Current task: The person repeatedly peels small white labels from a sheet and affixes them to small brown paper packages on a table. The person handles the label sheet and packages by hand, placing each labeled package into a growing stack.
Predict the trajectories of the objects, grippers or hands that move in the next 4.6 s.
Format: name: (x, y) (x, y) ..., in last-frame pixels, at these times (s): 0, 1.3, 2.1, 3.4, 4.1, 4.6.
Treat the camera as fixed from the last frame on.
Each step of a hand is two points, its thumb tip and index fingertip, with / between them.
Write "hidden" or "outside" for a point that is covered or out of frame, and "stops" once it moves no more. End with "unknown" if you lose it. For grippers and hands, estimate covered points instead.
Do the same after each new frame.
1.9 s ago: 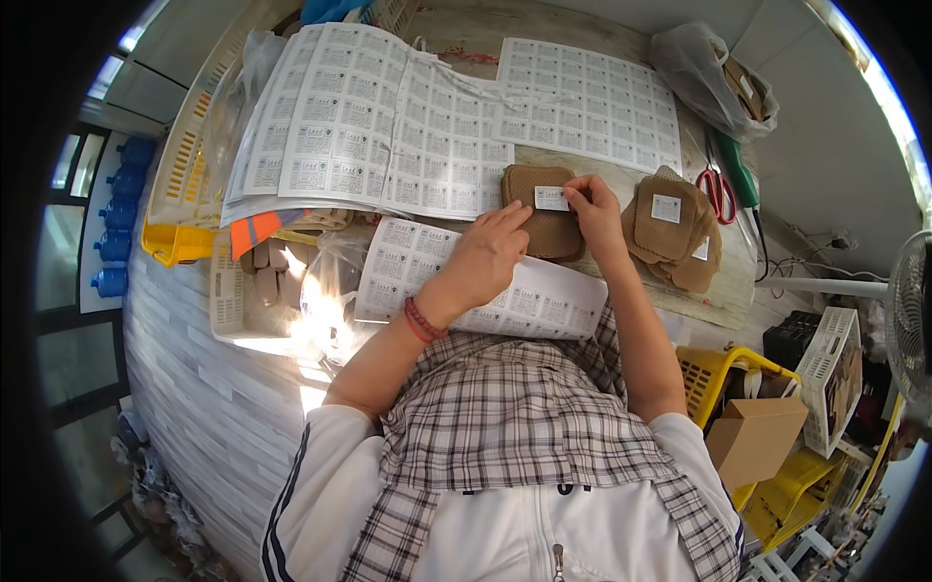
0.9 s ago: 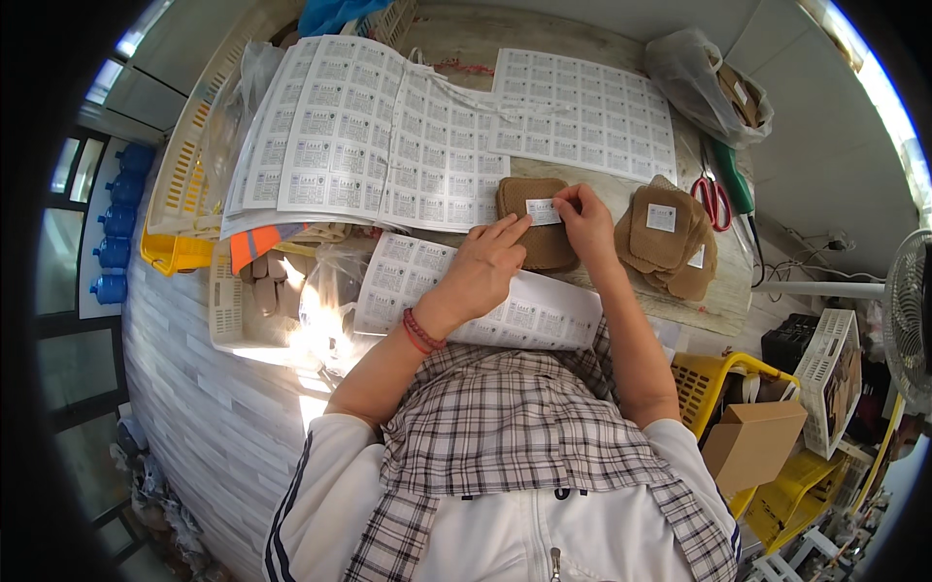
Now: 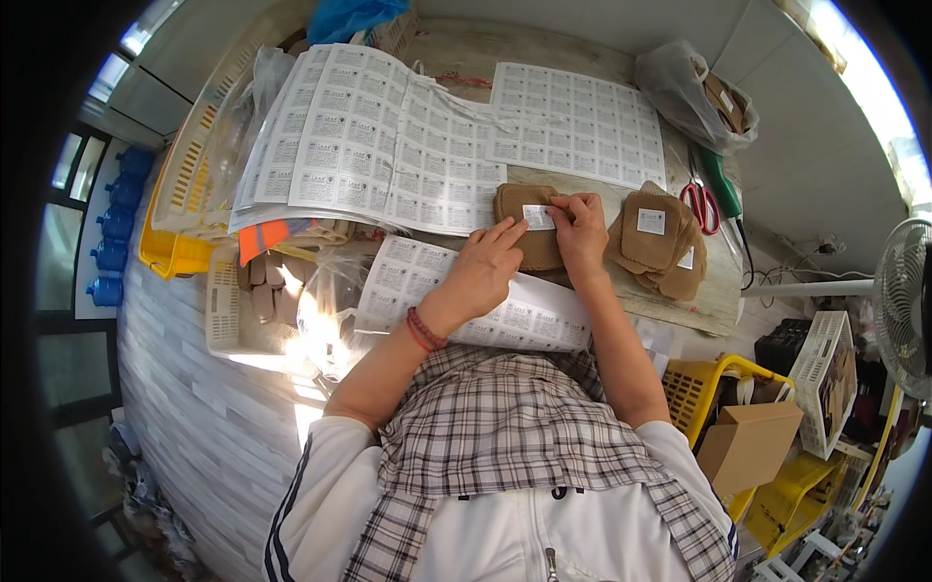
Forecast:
white label sheet: (475, 301) (484, 318) (476, 337) (483, 327) (489, 311) (488, 310)
flat brown package: (532, 227) (645, 230) stops
small white label: (539, 217) (649, 221) stops
small white label: hidden hidden hidden (508, 296) (538, 219) (534, 217)
left hand: (508, 267)/(506, 269) (519, 284)/(517, 281) (475, 317)/(482, 300) (475, 285)/(472, 279) (512, 270)/(507, 269) (510, 270)/(507, 269)
right hand: (552, 210)/(556, 203) (532, 296)/(541, 271) (630, 291)/(637, 274) (527, 305)/(531, 306) (551, 208)/(555, 208) (549, 206)/(554, 207)

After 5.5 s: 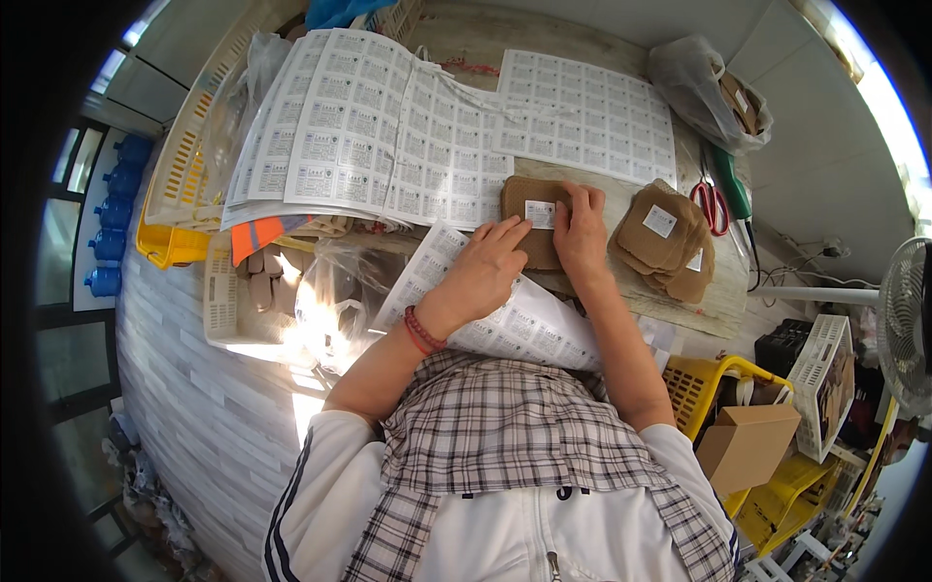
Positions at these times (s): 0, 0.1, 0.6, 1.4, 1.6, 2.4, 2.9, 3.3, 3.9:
white label sheet: (491, 310) (491, 310) (494, 307) (477, 331) (476, 333) (493, 319) (498, 313) stops
flat brown package: (536, 223) (537, 222) (565, 211) (653, 233) stops
small white label: (540, 214) (540, 213) (572, 201) (657, 227) stops
small white label: hidden hidden hidden (483, 294) (484, 296) (553, 233) (541, 206) stops
left hand: (515, 269)/(510, 268) (515, 270)/(510, 269) (515, 265)/(510, 266) (462, 288)/(462, 278) (462, 292)/(460, 283) (484, 273)/(477, 269) (514, 265)/(511, 263) stops
right hand: (561, 202)/(567, 183) (561, 203)/(566, 190) (604, 196)/(609, 191) (502, 301)/(506, 292) (505, 307)/(505, 302) (568, 230)/(569, 233) (554, 196)/(557, 197) (554, 198)/(557, 195) (546, 204)/(557, 184)

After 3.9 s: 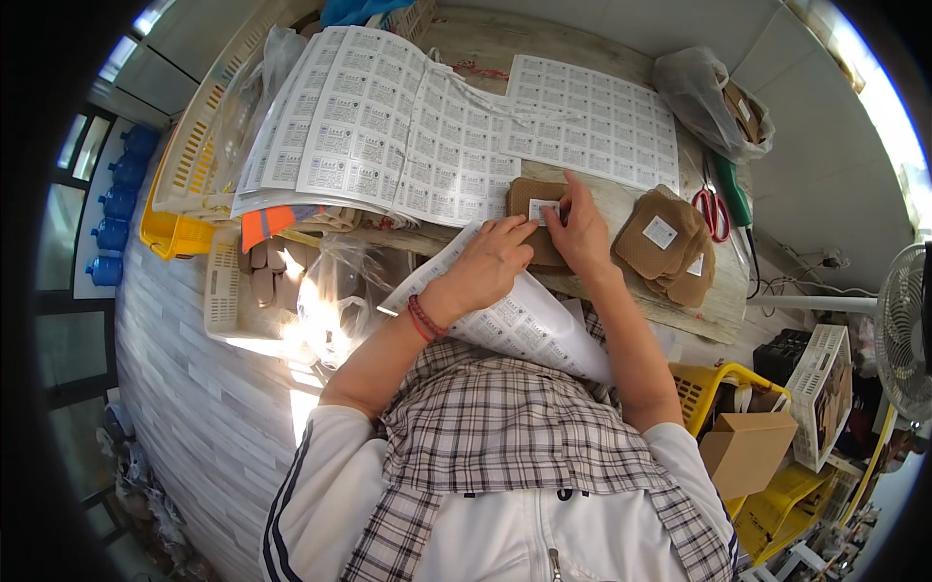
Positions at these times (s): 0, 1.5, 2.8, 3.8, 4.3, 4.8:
flat brown package: (542, 223) (660, 225) stops
small white label: (543, 211) (665, 219) stops
small white label: hidden hidden (558, 227) (545, 202) stops
left hand: (521, 265)/(517, 263) (502, 262)/(502, 256) (479, 264)/(476, 261) (517, 253)/(514, 253) stops
right hand: (551, 207)/(563, 188) (570, 246)/(588, 221) (568, 220)/(569, 221) (553, 186)/(555, 185) stops

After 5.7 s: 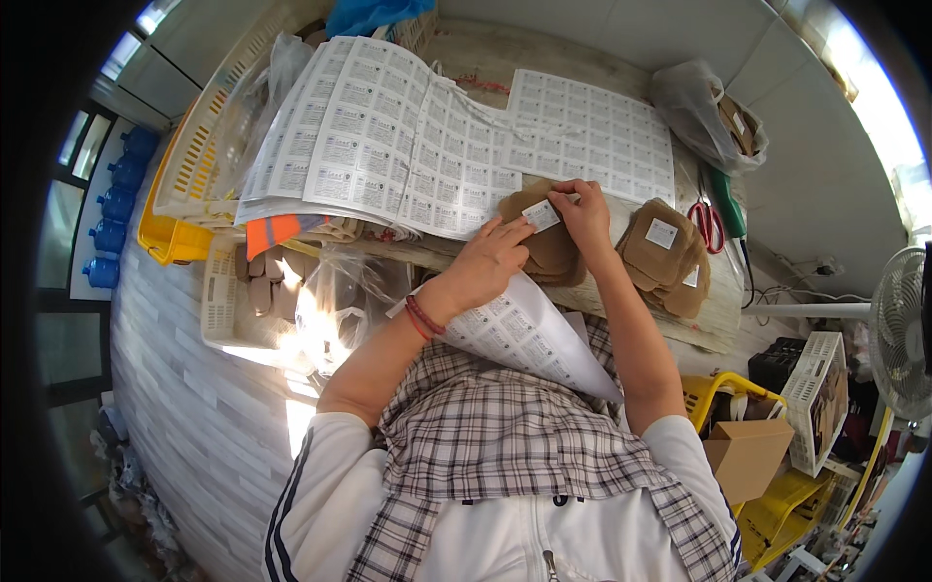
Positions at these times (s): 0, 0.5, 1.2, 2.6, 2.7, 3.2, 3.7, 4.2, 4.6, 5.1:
white label sheet: (502, 323) (500, 330) (478, 355) (503, 320) (503, 319) (502, 320) (503, 320) (499, 322) (502, 323) (511, 326)
flat brown package: (542, 227) (636, 232) (644, 265) (644, 265) (644, 265) (644, 265) (644, 265) (644, 265) (644, 265) hidden
small white label: (540, 215) (639, 223) (646, 256) (646, 256) (646, 256) (646, 256) (646, 256) (646, 256) (646, 256) hidden
flat brown package: hidden (540, 232) (540, 232) (540, 232) (540, 232) (540, 232) (541, 233) (538, 235) (539, 232) (645, 224)
small white label: hidden hidden (435, 315) (546, 219) (546, 219) (544, 220) (542, 221) (541, 224) (544, 221) (652, 217)
left hand: (517, 266)/(513, 265) (476, 275)/(475, 269) (425, 312)/(444, 291) (507, 269)/(507, 261) (507, 268)/(507, 261) (504, 267)/(509, 260) (510, 267)/(504, 265) stops
right hand: (555, 193)/(561, 193) (665, 218)/(671, 215) (448, 323)/(444, 314) (559, 212)/(560, 212) (559, 211)/(560, 212) (557, 213)/(560, 213) (557, 213)/(559, 212) (556, 214)/(566, 194) (565, 211)/(570, 207) (675, 216)/(684, 210)

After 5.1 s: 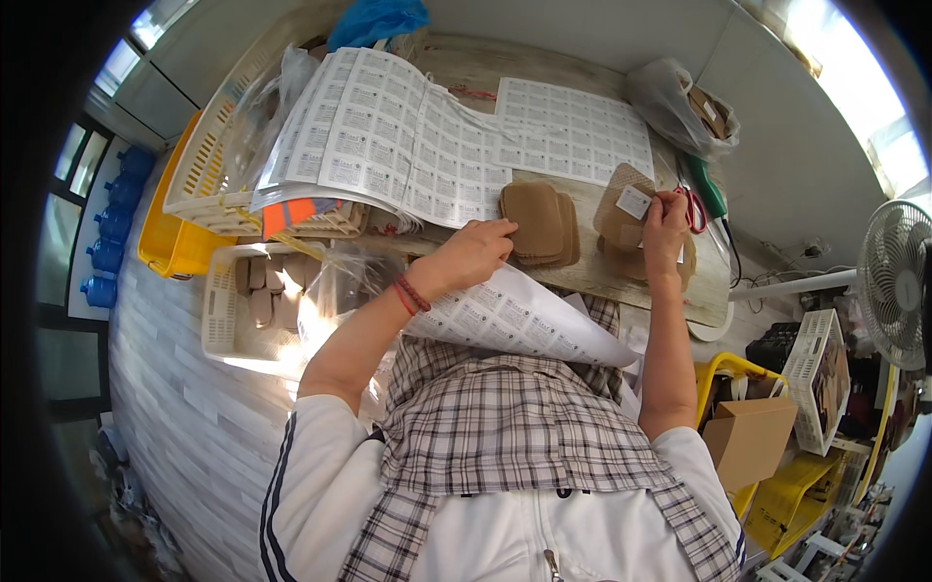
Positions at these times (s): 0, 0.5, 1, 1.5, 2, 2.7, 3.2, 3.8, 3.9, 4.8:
white label sheet: (510, 311) (494, 321) (492, 320) (464, 333) (465, 327) (454, 306) stops
small white label: hidden hidden hidden (549, 315) (548, 310) (572, 235) (534, 215) stops
left hand: (499, 259)/(497, 258) (424, 284)/(421, 282) (419, 298)/(419, 288) (517, 329)/(520, 304) (518, 316)/(523, 299) (516, 282)/(511, 275) stops
right hand: (655, 199)/(663, 193) (593, 317)/(610, 282) (572, 324)/(581, 296) (560, 321)/(562, 298) (563, 309)/(568, 301) (587, 225)/(586, 224) (543, 203)/(546, 204) (543, 204)/(546, 205) (543, 204)/(546, 206) (549, 204)/(551, 199)

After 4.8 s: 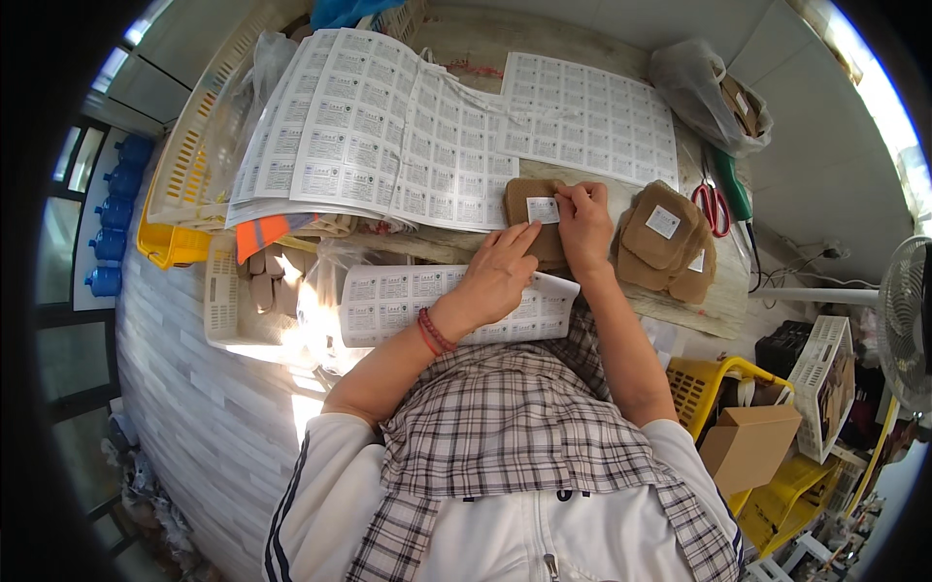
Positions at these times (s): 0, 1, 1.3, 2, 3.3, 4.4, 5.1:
flat brown package: (540, 221) (652, 225) stops
small white label: (543, 210) (654, 217) stops
small white label: hidden hidden (529, 275) (579, 235) (542, 211) stops
right hand: (562, 196)/(564, 190) (612, 239)/(631, 212) (546, 277)/(549, 271) (583, 218)/(583, 220) (552, 198)/(556, 198) (559, 197)/(562, 189) (571, 197)/(576, 185)

